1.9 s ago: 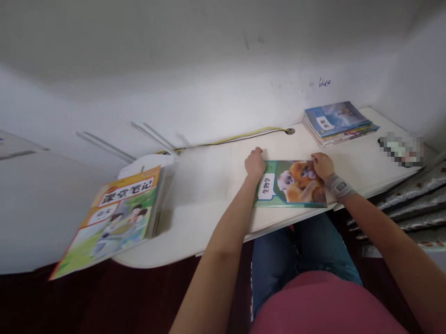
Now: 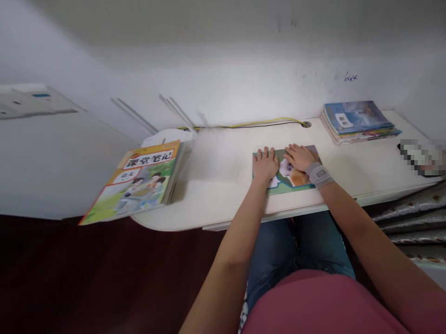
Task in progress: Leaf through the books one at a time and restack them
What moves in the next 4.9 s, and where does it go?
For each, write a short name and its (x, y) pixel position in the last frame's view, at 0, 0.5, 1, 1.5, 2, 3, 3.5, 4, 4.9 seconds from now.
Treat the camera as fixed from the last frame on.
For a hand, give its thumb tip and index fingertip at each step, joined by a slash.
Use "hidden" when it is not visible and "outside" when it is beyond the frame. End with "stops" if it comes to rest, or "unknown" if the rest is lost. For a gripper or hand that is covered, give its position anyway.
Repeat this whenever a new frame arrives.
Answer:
green biology textbook with monkeys on the cover: (287, 171) (288, 171) (288, 170) (288, 168) (287, 165) (289, 169) (290, 170) (288, 169) (290, 191)
left hand: (277, 157)/(272, 149) (265, 158)/(258, 152) (257, 153)/(250, 145) (259, 153)/(256, 151) (256, 147)/(251, 154) (256, 151)/(253, 153) (255, 150)/(253, 153) (257, 156)/(254, 157) (266, 217)/(264, 218)
right hand: (285, 156)/(285, 150) (296, 150)/(295, 149) (301, 150)/(300, 150) (306, 149)/(303, 147) (312, 138)/(317, 147) (312, 143)/(316, 144) (313, 143)/(315, 144) (313, 143)/(315, 144) (305, 154)/(308, 157)

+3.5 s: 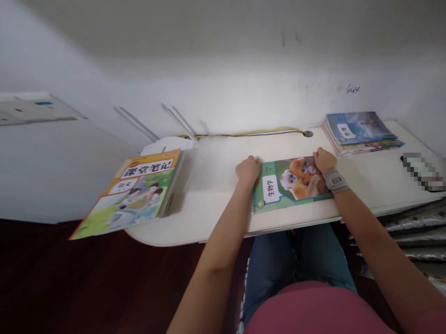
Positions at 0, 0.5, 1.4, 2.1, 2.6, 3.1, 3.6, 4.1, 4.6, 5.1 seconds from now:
green biology textbook with monkeys on the cover: (291, 182) (290, 182) (292, 206) (357, 127) (363, 123) (362, 127) stops
clear plastic book cover: hidden hidden hidden hidden hidden hidden (213, 173) (225, 172) (249, 170) (288, 187)
left hand: (256, 160)/(254, 163) (258, 167)/(255, 167) (266, 234)/(264, 234) (317, 149)/(317, 144) (341, 134)/(339, 127) (327, 128)/(325, 128) (239, 177)/(235, 170) (233, 166)/(235, 168) (197, 185)/(201, 177) (234, 198)/(235, 193)
right hand: (315, 153)/(317, 154) (315, 153)/(317, 154) (307, 164)/(310, 167) unknown

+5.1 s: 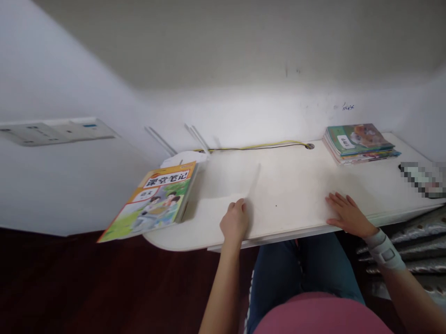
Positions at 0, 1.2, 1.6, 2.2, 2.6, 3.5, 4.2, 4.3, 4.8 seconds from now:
yellow Chinese class notes book: (155, 200) (143, 200) (207, 198) (288, 195) (289, 195) (280, 198) (261, 198) stops
left hand: (243, 205)/(243, 201) (163, 199)/(160, 199) unknown
right hand: (329, 216)/(324, 200) (322, 171)/(317, 168) stops

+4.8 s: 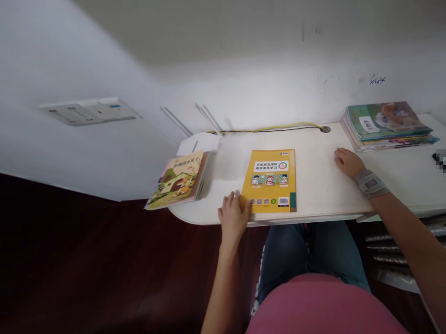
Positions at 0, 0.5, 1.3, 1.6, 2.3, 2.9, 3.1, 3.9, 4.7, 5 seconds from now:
yellow Chinese class notes book: (270, 182) (273, 180) (273, 181) (276, 180) (277, 180) (289, 178) (290, 180) (292, 181) (296, 179) (296, 179)
left hand: (247, 202)/(242, 197) (250, 201)/(244, 195) (252, 201)/(245, 197) (247, 197)/(246, 199) (281, 198)/(272, 179) (333, 201)/(334, 191) (333, 201)/(334, 193) (338, 204)/(334, 191) (344, 209)/(338, 190) (346, 215)/(339, 194)
right hand: (336, 158)/(332, 153) (336, 158)/(332, 154) (335, 159)/(331, 154) (335, 158)/(330, 154) (335, 159)/(330, 154) (334, 158)/(330, 154) (334, 158)/(331, 154) (338, 185)/(334, 174) (347, 181)/(349, 171) (347, 181)/(348, 171)

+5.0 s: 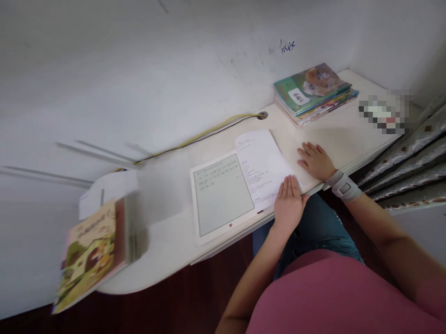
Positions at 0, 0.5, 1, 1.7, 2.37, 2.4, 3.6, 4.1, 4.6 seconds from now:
left hand: (307, 194)/(295, 177) (285, 177)/(285, 156) (287, 178)/(275, 154) (290, 172)/(277, 152) (292, 176)/(281, 147) (291, 175)/(280, 146) (279, 192)/(266, 167) (284, 189)/(269, 165) (286, 188)/(272, 167)
right hand: (298, 161)/(298, 150) (295, 167)/(297, 152) (296, 166)/(297, 153) (296, 166)/(297, 153) (297, 166)/(297, 153) (297, 166)/(298, 152) (296, 169)/(299, 151) stops

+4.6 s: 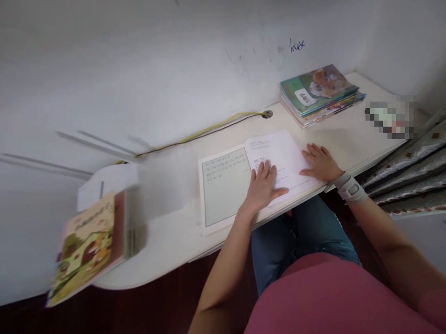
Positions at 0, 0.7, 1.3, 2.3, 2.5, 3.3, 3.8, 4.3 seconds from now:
yellow Chinese class notes book: (252, 178) (255, 176) (258, 174) (260, 175) (258, 181) (282, 161) (290, 165) (290, 164)
clear plastic book cover: hidden hidden hidden hidden (259, 180) (239, 172) (233, 186) (245, 186)

